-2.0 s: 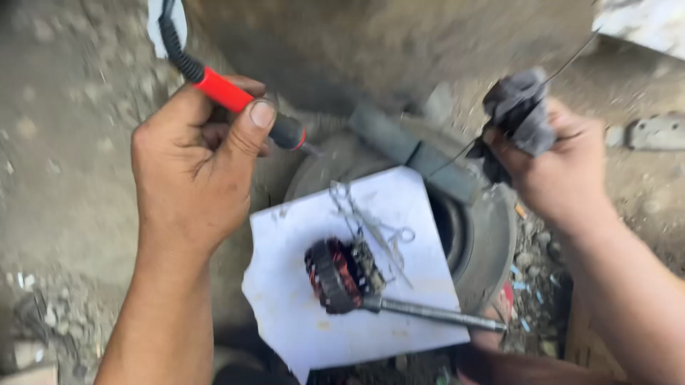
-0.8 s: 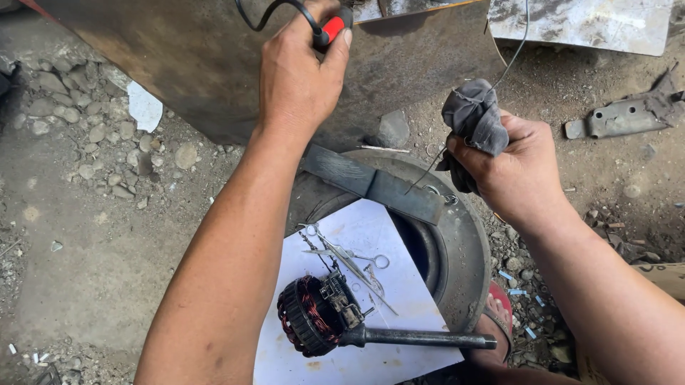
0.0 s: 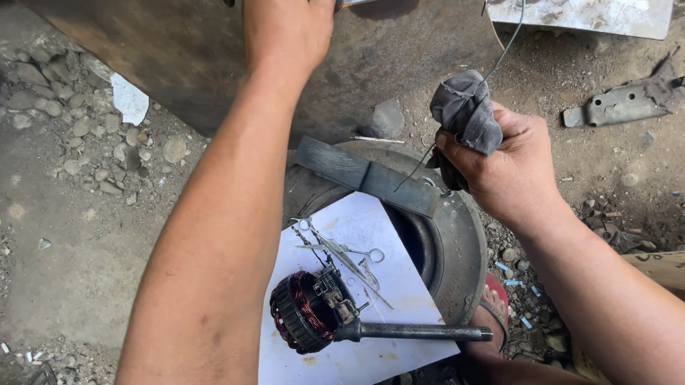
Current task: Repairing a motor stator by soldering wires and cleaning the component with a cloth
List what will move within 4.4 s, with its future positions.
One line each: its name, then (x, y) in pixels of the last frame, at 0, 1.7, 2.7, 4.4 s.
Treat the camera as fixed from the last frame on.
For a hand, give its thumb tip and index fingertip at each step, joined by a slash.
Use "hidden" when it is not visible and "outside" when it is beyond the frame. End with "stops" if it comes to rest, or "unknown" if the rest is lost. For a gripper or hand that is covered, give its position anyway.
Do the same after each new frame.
dark gray cloth: (464, 118) (463, 117) (406, 181) (454, 295)
length of solder wire: (487, 79) (485, 74) (407, 179) hidden
left hand: outside (345, 60)/(307, 37) (205, 326)/(195, 293) outside
right hand: (439, 139)/(446, 134) (440, 140)/(445, 135) (397, 205)/(414, 184) (466, 330)/(446, 306)

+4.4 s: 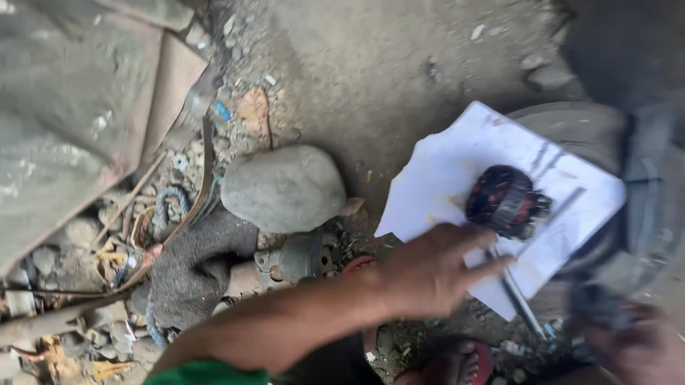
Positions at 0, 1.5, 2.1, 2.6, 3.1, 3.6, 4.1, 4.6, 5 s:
dark gray cloth: (597, 307) hidden (471, 354) (542, 355) (604, 355) (358, 186) (364, 173) (389, 183) (423, 196)
metal scissors: hidden hidden (299, 178) (572, 120) (598, 102) (631, 79) outside (492, 127) (553, 155)
right hand: (575, 327)/(573, 303) (565, 212)/(544, 199) outside/(461, 377) outside (515, 292)/(510, 301) (348, 189)/(346, 195) (349, 190)/(352, 190) (351, 187)/(338, 186) (413, 203)/(412, 202)

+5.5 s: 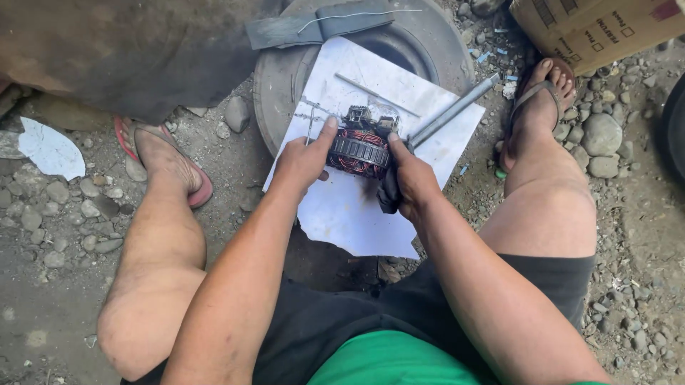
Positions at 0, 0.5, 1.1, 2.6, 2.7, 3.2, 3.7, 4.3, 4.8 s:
dark gray cloth: (389, 190) (398, 200) (410, 141) (413, 163) (403, 168) (401, 134) (458, 168) (443, 161) (443, 144)
metal scissors: (309, 137) (314, 159) (320, 167) (307, 160) (299, 157) (312, 165) (327, 150) (304, 155) (304, 158)
motor stator with copper windings: (361, 145) (367, 165) (370, 169) (358, 173) (352, 170) (363, 160) (367, 157) (353, 158) (356, 152)
long metal socket wrench: (449, 113) (449, 113) (449, 113) (449, 113) (449, 113) (449, 113) (453, 176) (449, 158) (448, 148)
left hand: (338, 120)/(324, 154) (342, 151)/(330, 163) (355, 161)/(329, 164) (332, 150)/(320, 163) (325, 149)/(315, 167) (335, 146)/(312, 166) (363, 144)/(327, 149) (326, 144)/(321, 156) (326, 143)/(318, 157)
right hand: (392, 144)/(387, 171) (387, 161)/(393, 178) (394, 135)/(407, 145) (395, 158)/(402, 167) (385, 160)/(392, 170) (388, 134)/(389, 141) (441, 163)/(446, 172) (431, 147)/(443, 156) (426, 137)/(429, 144)

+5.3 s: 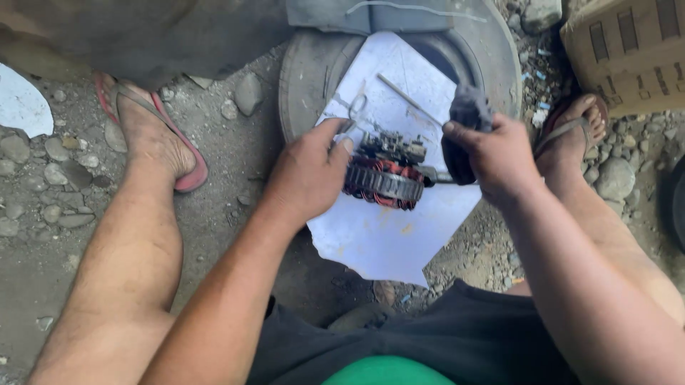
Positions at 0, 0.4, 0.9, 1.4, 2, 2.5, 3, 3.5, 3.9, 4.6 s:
dark gray cloth: (467, 123) (439, 130) (423, 131) (422, 130) (423, 128) (427, 131) (432, 149) (424, 142) (404, 162) (423, 161)
metal scissors: (347, 126) (328, 132) (332, 128) (327, 125) (337, 131) (344, 156) (356, 165) (352, 226) (349, 251) (349, 233)
motor stator with copper windings: (385, 174) (384, 165) (386, 163) (388, 164) (387, 164) (377, 162) (387, 175) (400, 191) (383, 212) (400, 205)
left hand: (349, 144)/(356, 135) (358, 133)/(356, 135) (365, 137)/(367, 132) (366, 141)/(371, 135) (379, 140)/(373, 130) (361, 200)/(357, 147) (370, 207)/(373, 160) (388, 251)/(396, 194) (391, 271)/(398, 215) (392, 263)/(397, 203)
right hand: (435, 125)/(451, 127) (418, 134)/(424, 149) (407, 144)/(418, 153) (405, 141)/(404, 132) (406, 141)/(404, 124) (408, 134)/(417, 151) (414, 156)/(421, 170) (416, 171)/(406, 169) (400, 190)/(394, 200) (413, 188)/(406, 185)

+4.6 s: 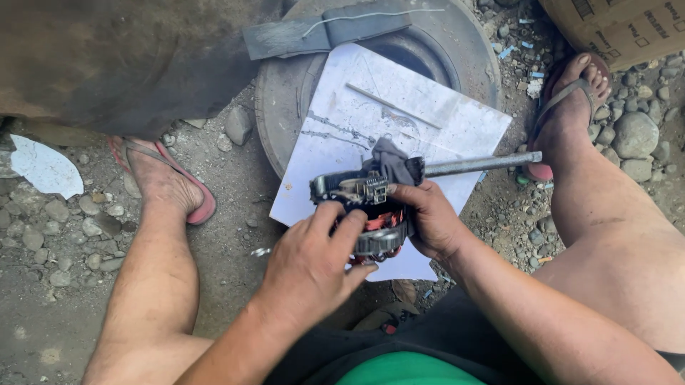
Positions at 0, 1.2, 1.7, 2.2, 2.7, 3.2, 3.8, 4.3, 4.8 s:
dark gray cloth: (392, 164) (404, 158) (408, 159) (404, 159) stops
metal scissors: (321, 248) (331, 215) (322, 202) (330, 193) (311, 166) (299, 175) (302, 193) (307, 192) (310, 196)
motor stator with copper windings: (364, 214) (365, 199) (374, 200) stops
left hand: (370, 269)/(360, 213) (353, 235)/(344, 191) (332, 200)/(330, 195) (340, 193)/(334, 185) (340, 176)/(336, 172) (334, 173)/(330, 174) (338, 186)/(329, 190) stops
right hand: (387, 192)/(380, 189) (384, 178)/(393, 182) (388, 176)/(400, 183) (384, 177)/(395, 182) (388, 178)/(388, 171) (388, 178)/(391, 171) stops

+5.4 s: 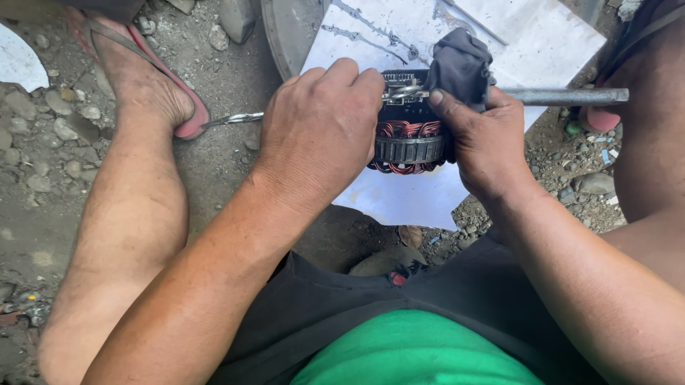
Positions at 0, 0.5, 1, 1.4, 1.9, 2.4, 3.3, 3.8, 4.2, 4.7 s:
dark gray cloth: (460, 68) (456, 69) (452, 72) (451, 70) (450, 70) (451, 70) (452, 68) (451, 70) (447, 65) (443, 66)
motor stator with copper windings: (408, 127) (410, 132) (421, 149) (426, 152) (413, 135) (406, 134) (407, 133) (411, 133) (400, 130) (396, 129)
left hand: (361, 102)/(362, 103) (360, 100)/(351, 104) (381, 113)/(392, 103) (392, 120)/(398, 112) (358, 116)/(363, 102) (373, 108)/(348, 106) (371, 104)/(360, 103) (365, 104)/(364, 107) (372, 103)/(365, 112) (377, 102)/(360, 111)
right hand: (433, 95)/(439, 94) (435, 98)/(444, 89) (428, 102)/(434, 77) (426, 103)/(431, 88) (431, 99)/(434, 92) (431, 99)/(438, 93) (432, 98)/(437, 89) (432, 98)/(436, 89) (431, 91)/(433, 89) (418, 93)/(438, 105)

